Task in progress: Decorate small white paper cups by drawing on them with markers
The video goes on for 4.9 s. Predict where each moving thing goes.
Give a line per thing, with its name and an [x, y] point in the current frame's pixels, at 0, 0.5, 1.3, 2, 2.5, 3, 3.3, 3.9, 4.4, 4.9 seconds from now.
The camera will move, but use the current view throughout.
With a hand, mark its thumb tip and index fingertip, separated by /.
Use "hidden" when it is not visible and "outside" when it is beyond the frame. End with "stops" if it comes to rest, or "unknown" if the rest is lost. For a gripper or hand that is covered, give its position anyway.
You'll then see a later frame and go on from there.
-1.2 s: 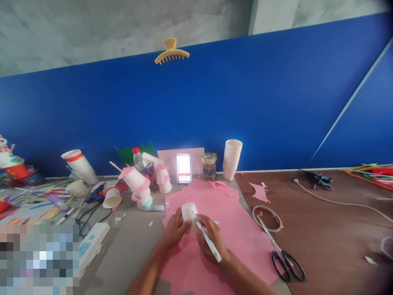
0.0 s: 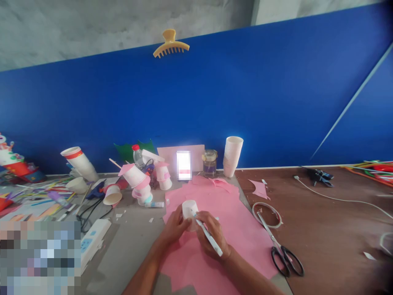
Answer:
white marker with blue band: [209, 236] [210, 234] [212, 228] [208, 235] [208, 235] [212, 233] [213, 231] [212, 228] [212, 231] [210, 235]

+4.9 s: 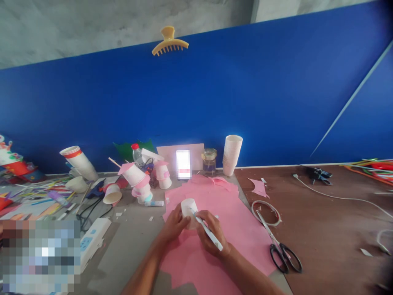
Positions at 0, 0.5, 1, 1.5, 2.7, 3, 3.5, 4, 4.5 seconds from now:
white marker with blue band: [209, 233] [211, 227] [211, 231] [210, 229] [208, 218] [208, 218] [205, 221] [204, 225] [203, 227]
left hand: [190, 215]/[190, 207] [191, 216]/[191, 207] [190, 216]/[190, 207] [190, 216]/[191, 207] [189, 214]/[189, 208] [188, 212]/[189, 204] [189, 214]/[188, 199] [192, 216]/[185, 203] [194, 217]/[189, 204]
right hand: [200, 224]/[196, 218] [202, 218]/[199, 215] [201, 221]/[198, 215] [201, 221]/[198, 216] [202, 214]/[200, 205] [202, 215]/[199, 207] [201, 217]/[196, 210] [198, 220]/[193, 211] [197, 222]/[191, 215]

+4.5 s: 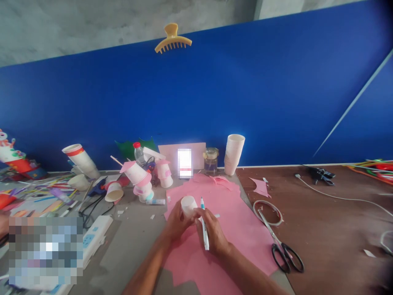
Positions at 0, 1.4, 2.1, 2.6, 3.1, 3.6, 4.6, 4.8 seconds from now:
white marker with blue band: [204, 225] [206, 233] [206, 233] [206, 233] [206, 232] [208, 233] [211, 228] [213, 229]

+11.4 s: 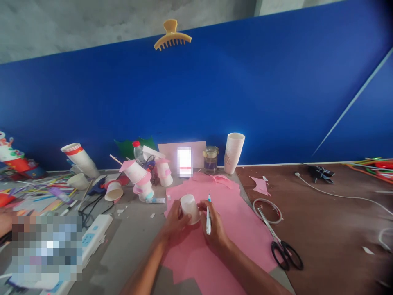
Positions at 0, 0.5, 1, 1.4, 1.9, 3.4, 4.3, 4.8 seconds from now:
white marker with blue band: [209, 216] [209, 217] [206, 219] [208, 229] [205, 233] [204, 232] [211, 227] [206, 234]
right hand: [201, 212]/[200, 204] [203, 213]/[201, 205] [200, 217]/[196, 209] [198, 224]/[195, 212] [197, 223]/[190, 216] [197, 224]/[190, 219] [202, 218]/[196, 213] [198, 225]/[190, 219]

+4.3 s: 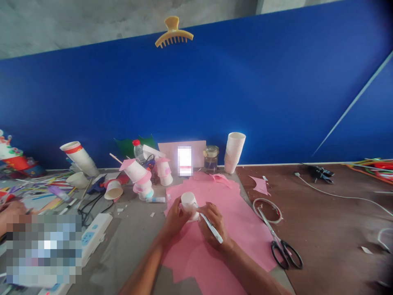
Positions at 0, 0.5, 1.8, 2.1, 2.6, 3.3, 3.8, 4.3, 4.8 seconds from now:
white marker with blue band: [211, 226] [206, 233] [209, 229] [209, 227] [210, 233] [208, 230] [209, 232] [213, 220] [209, 218]
right hand: [202, 217]/[196, 212] [198, 225]/[190, 219] [201, 219]/[194, 213] [201, 218]/[195, 213] [201, 222]/[194, 216] [201, 219]/[194, 214] [200, 220]/[193, 215] [206, 214]/[205, 200] [200, 217]/[202, 201]

